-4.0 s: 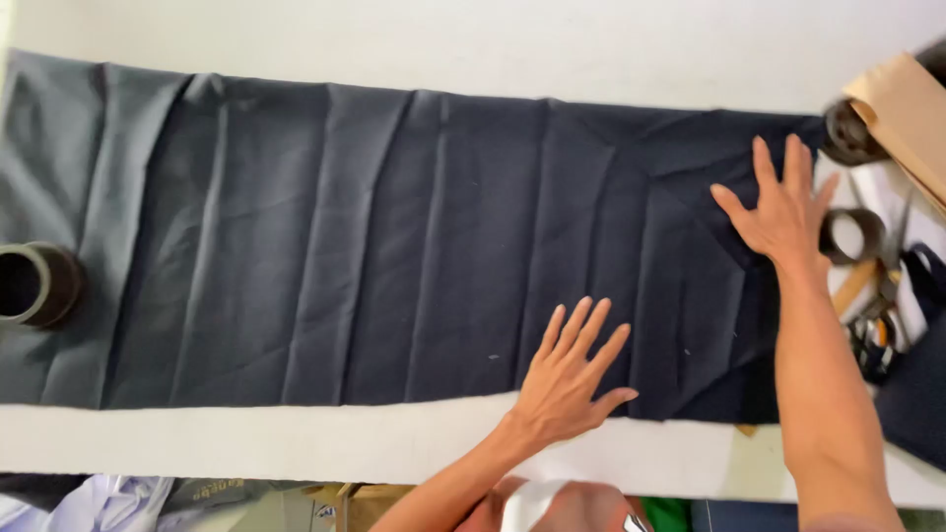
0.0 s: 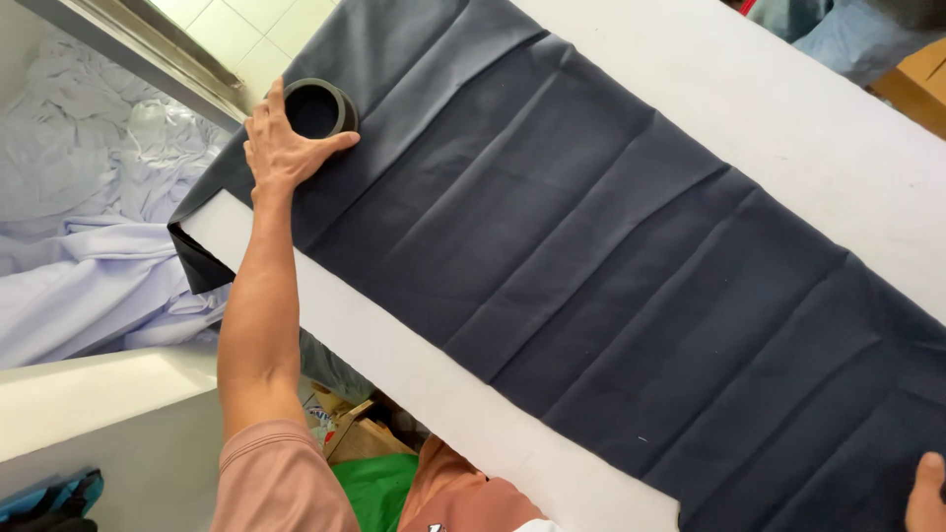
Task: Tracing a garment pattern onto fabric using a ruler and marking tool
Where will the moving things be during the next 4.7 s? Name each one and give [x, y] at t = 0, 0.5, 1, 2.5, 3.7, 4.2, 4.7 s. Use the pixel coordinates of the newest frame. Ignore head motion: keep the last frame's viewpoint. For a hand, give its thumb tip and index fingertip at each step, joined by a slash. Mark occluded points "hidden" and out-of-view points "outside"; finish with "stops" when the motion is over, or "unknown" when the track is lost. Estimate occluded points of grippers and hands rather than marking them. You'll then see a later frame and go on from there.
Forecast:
large dark metal ring weight: [319, 112] [330, 72] [384, 43] outside outside stops
left hand: [355, 136]/[277, 81] [363, 87]/[295, 42] [423, 65]/[378, 24] outside [711, 348]/[691, 280] [348, 210]/[299, 177] [293, 221]/[257, 196]

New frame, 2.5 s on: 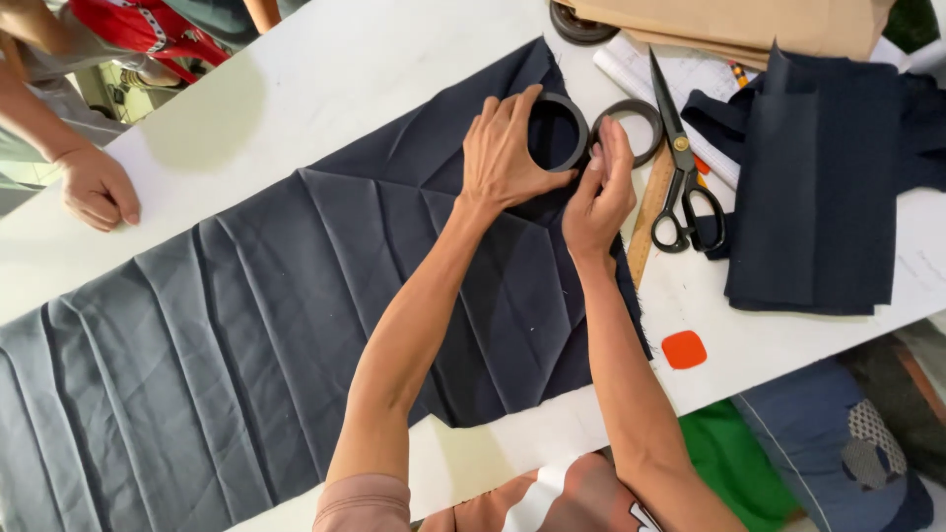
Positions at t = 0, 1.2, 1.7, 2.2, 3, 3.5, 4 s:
large dark metal ring weight: [551, 134] [530, 145] stops
left hand: [578, 165]/[539, 87] [265, 356]/[207, 342] outside outside unknown
right hand: [603, 158]/[615, 124] [489, 338]/[489, 277] unknown

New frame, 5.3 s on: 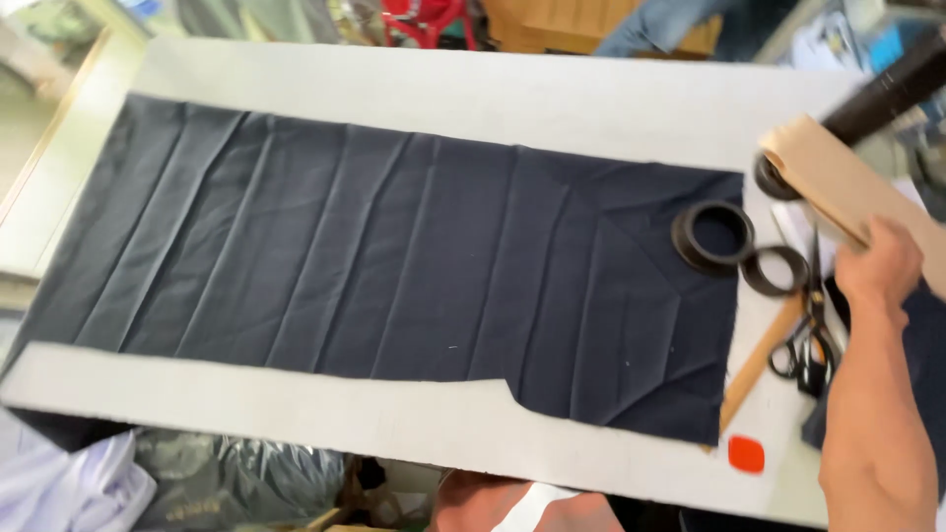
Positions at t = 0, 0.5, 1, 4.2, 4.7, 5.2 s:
brown paper trouser pattern: [857, 199] hidden hidden [333, 257] [400, 274] [383, 269]
left hand: [799, 226]/[742, 266] [416, 522]/[426, 521] [469, 503]/[451, 505] unknown

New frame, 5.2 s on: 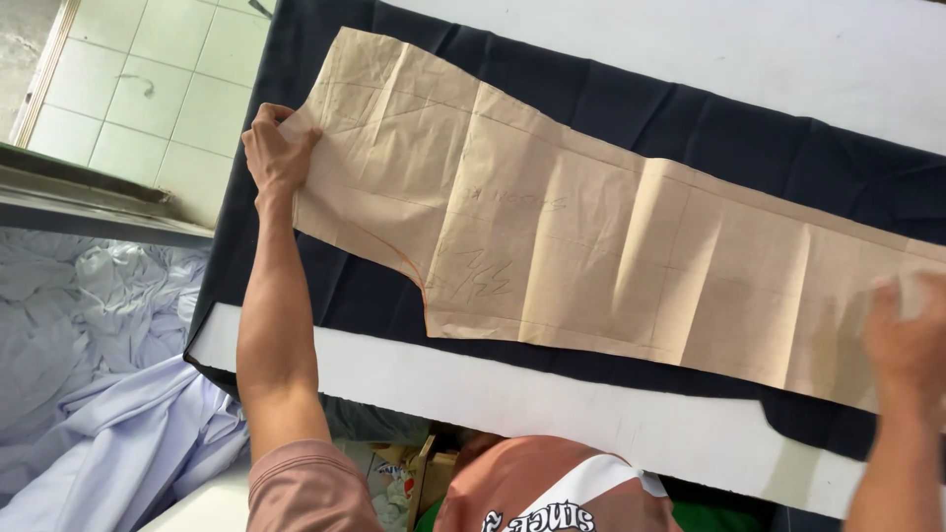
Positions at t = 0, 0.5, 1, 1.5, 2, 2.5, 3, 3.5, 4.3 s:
brown paper trouser pattern: [606, 251] [584, 249] [589, 233] [604, 246] [611, 249] stops
left hand: [318, 131]/[292, 118] [314, 116]/[284, 103] [302, 114]/[277, 108] [712, 292]/[730, 264] outside outside outside outside [943, 366]/outside
right hand: [887, 282]/[916, 275] [842, 317]/[890, 301] [857, 297]/[895, 277] [856, 302]/[899, 286] outside outside outside outside outside

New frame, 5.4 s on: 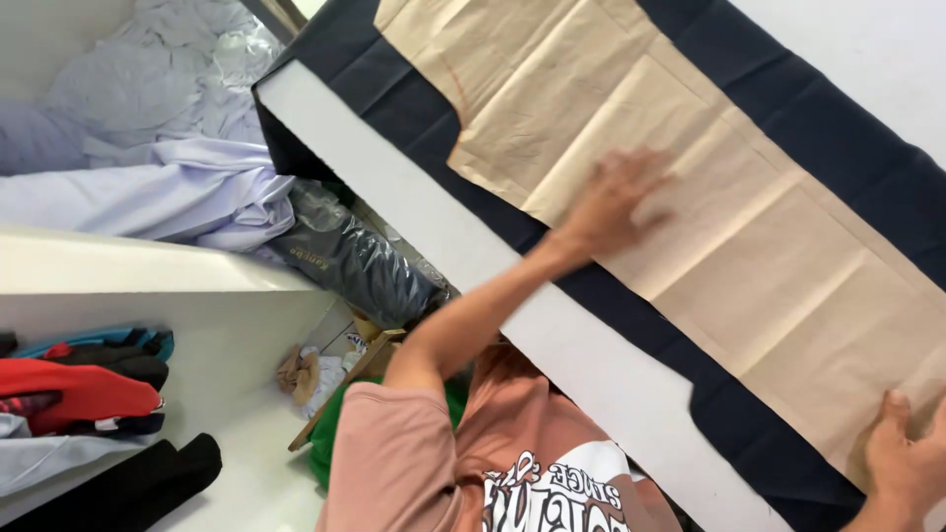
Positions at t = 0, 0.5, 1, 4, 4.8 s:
brown paper trouser pattern: [687, 199] [694, 187] [658, 177] [646, 217] [630, 173]
left hand: [676, 214]/[681, 179] [549, 110]/[527, 53] [552, 63]/[524, 18] outside [655, 217]/[672, 157]

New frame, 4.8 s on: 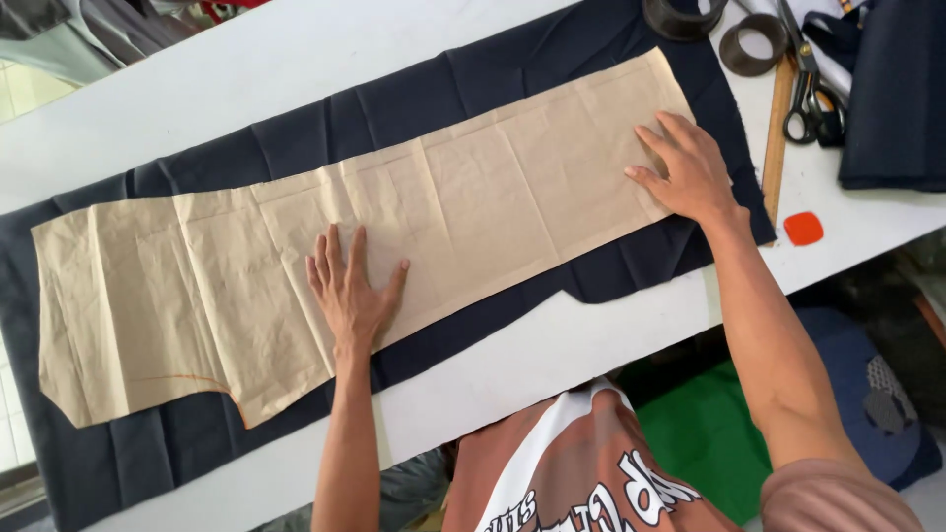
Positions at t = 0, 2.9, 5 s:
left hand: [408, 265]/[362, 231] [247, 420]/[259, 436] [244, 446]/[237, 456]
right hand: [626, 168]/[634, 128] [632, 207]/[627, 175] [641, 188]/[653, 144]

